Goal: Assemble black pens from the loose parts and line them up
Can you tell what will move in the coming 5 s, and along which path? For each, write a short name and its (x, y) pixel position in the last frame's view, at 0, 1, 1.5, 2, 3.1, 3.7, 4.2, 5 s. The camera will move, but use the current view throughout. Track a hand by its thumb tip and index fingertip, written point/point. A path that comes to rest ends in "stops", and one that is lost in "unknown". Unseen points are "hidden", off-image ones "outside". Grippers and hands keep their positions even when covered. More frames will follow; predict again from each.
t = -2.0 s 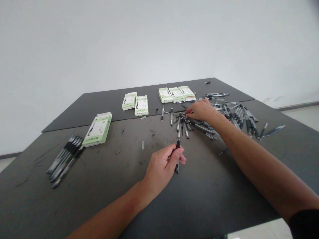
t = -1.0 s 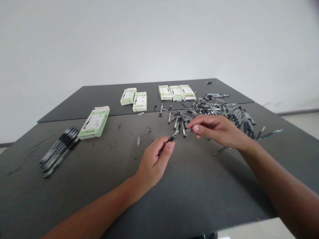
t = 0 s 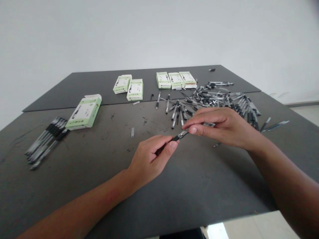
black gel pen: (167, 144) (170, 139) (88, 111) (32, 162) hidden hidden hidden hidden
clear pen cap with black clip: (184, 133) (185, 129) (101, 94) hidden hidden hidden hidden hidden
open green and white pen box: (85, 112) (85, 112) (85, 112) (85, 112) (85, 112) (85, 112) (85, 112) (97, 105)
left hand: (176, 143)/(179, 145) (175, 141)/(178, 142) (93, 123)/(110, 115) (39, 165)/(42, 161) unknown
right hand: (189, 133)/(181, 130) (189, 126)/(177, 114) unknown

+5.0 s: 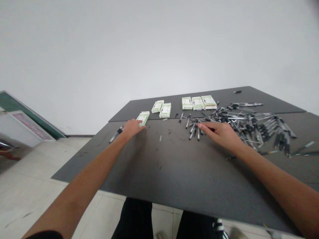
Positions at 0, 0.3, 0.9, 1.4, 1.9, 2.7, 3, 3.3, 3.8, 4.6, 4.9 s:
clear pen barrel with black grip: hidden hidden (218, 135) (216, 135) (192, 136) (179, 146) (179, 147) (179, 147) (186, 155) stops
thin black ink refill: hidden hidden hidden hidden hidden hidden (217, 136) (215, 131) (195, 126) (200, 122) (200, 121)
left hand: (143, 127)/(141, 123) (149, 124)/(147, 121) (180, 132)/(182, 131) (184, 139)/(186, 138) (185, 136)/(185, 132) (180, 132)/(179, 143) (182, 132)/(180, 144) (181, 132)/(181, 145) (198, 155)/(191, 160) stops
right hand: (200, 127)/(197, 128) (204, 123)/(201, 122) (210, 128)/(212, 129) (212, 130)/(214, 132) (193, 136)/(193, 137) (212, 131)/(211, 132) (211, 131)/(211, 132) (212, 128)/(212, 130) (194, 124)/(187, 121) (198, 119)/(199, 120) (198, 119)/(199, 120)

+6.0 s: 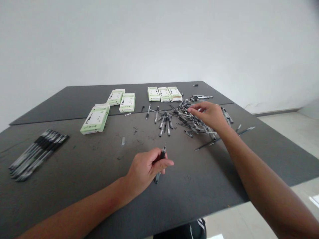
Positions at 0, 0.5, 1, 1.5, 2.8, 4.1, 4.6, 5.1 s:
left hand: (174, 161)/(165, 164) (174, 161)/(166, 164) (174, 160)/(167, 163) (174, 159)/(167, 162) (174, 159)/(167, 163) (172, 155)/(166, 164) (173, 153)/(167, 163) (174, 153)/(167, 164)
right hand: (189, 109)/(190, 110) (189, 121)/(189, 120) (187, 122)/(187, 122) (186, 119)/(187, 121) (183, 117)/(185, 118) (190, 115)/(194, 121) (188, 111)/(187, 112) (186, 112)/(186, 113)

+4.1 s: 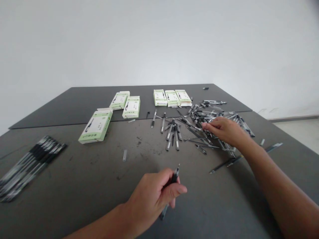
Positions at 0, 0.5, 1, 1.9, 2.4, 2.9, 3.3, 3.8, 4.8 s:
clear pen barrel with black grip: (169, 194) (169, 193) (170, 194) (169, 193) (169, 188) (168, 187) (168, 188) (168, 189) (166, 185)
small silver pen tip: hidden hidden hidden hidden (176, 139) (169, 155) (172, 156) (172, 159) (169, 160)
left hand: (186, 186)/(176, 192) (187, 184)/(178, 191) (188, 183)/(178, 193) (188, 183)/(177, 193) (183, 178)/(174, 188) (180, 174)/(173, 186) (180, 175)/(174, 186) (181, 178)/(176, 189) (178, 173)/(173, 185)
right hand: (203, 125)/(206, 131) (200, 119)/(198, 120) (197, 120)/(197, 121) (197, 115)/(197, 116) (176, 141)/(169, 134) (170, 151)/(162, 154) (172, 152)/(166, 156) (172, 156)/(169, 157) (171, 158)/(155, 159)

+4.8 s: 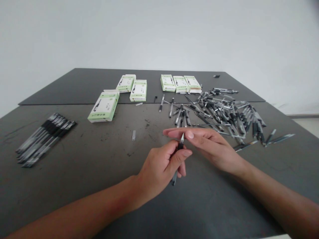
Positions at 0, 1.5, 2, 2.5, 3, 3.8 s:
left hand: (190, 150)/(184, 162) (186, 146)/(186, 162) (187, 147)/(185, 165) (186, 144)/(183, 160) (187, 148)/(184, 163) (189, 148)/(185, 165)
right hand: (187, 133)/(168, 135) (182, 138)/(164, 140) (183, 136)/(167, 138) (195, 117)/(190, 112) (207, 114)/(206, 114) (200, 117)/(200, 117)

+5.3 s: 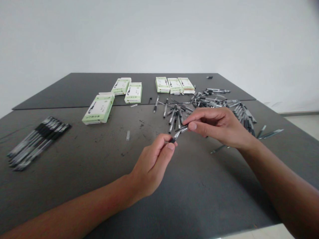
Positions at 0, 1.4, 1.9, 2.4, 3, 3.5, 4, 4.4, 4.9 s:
clear pen barrel with black grip: (167, 147) (169, 146) (167, 145) (141, 129) (36, 162) (53, 147) (53, 147) (48, 149) hidden
clear pen cap with black clip: (183, 129) (177, 136) (175, 136) (146, 111) (54, 150) (67, 137) (64, 134) (61, 136) hidden
left hand: (173, 143)/(177, 146) (176, 148)/(172, 151) (174, 146)/(172, 150) (144, 131)/(152, 129) (47, 157)/(44, 150) (65, 145)/(58, 137) (61, 142)/(54, 135) (61, 143)/(53, 138) (85, 143)/(79, 139)
right hand: (186, 127)/(182, 125) (180, 134)/(173, 132) (178, 132)/(169, 129) (198, 116)/(181, 110) (194, 120)/(179, 112) (190, 126)/(193, 139) (187, 130)/(193, 142) (188, 127)/(194, 139) (191, 114)/(189, 109)

